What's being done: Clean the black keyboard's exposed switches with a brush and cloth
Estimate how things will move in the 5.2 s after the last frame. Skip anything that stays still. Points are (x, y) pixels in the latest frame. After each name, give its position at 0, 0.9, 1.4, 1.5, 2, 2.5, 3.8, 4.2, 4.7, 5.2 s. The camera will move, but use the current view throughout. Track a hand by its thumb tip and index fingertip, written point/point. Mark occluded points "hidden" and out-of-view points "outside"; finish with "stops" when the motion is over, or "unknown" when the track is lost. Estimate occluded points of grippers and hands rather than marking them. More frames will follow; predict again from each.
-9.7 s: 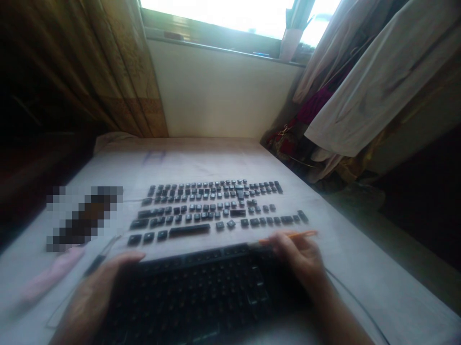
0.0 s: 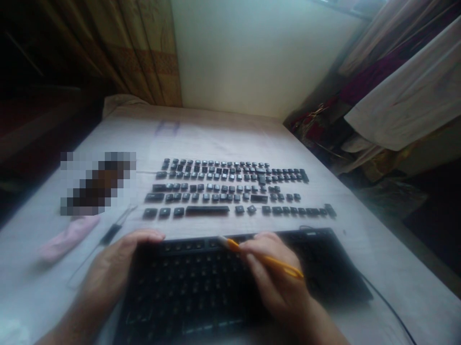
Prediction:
orange-handled cleaning brush: (262, 257) (264, 257) (263, 255) (262, 257) (263, 255) (258, 261) (266, 247) (254, 250) (230, 265) (229, 271)
black keyboard without keycaps: hidden (240, 281) (241, 281) (241, 281) (241, 283) (242, 282) (241, 285) (243, 291) (242, 286) (242, 285)
right hand: (253, 255)/(240, 253) (256, 254)/(243, 252) (256, 253)/(243, 252) (255, 253)/(242, 251) (254, 254)/(241, 248) (248, 257)/(236, 255) (255, 248)/(245, 237) (243, 245)/(232, 243) (222, 258)/(213, 259) (221, 261)/(210, 263)

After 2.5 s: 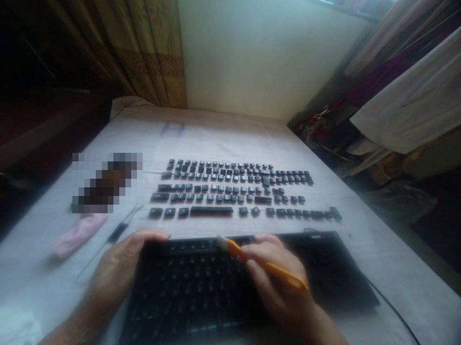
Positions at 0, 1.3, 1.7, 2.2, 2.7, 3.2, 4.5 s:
orange-handled cleaning brush: (262, 263) (270, 249) (259, 251) (235, 266) (234, 271) (239, 264) (231, 276)
left hand: (142, 235)/(158, 241) (145, 234)/(162, 240) (144, 235)/(164, 241) (144, 235)/(165, 241) (143, 235)/(165, 242) (143, 233)/(163, 241) (144, 233)/(154, 219)
right hand: (253, 258)/(241, 256) (260, 250)/(250, 238) (248, 246)/(238, 244) (227, 258)/(218, 259) (226, 262)/(216, 262) (232, 258)/(217, 255) (223, 268)/(208, 267)

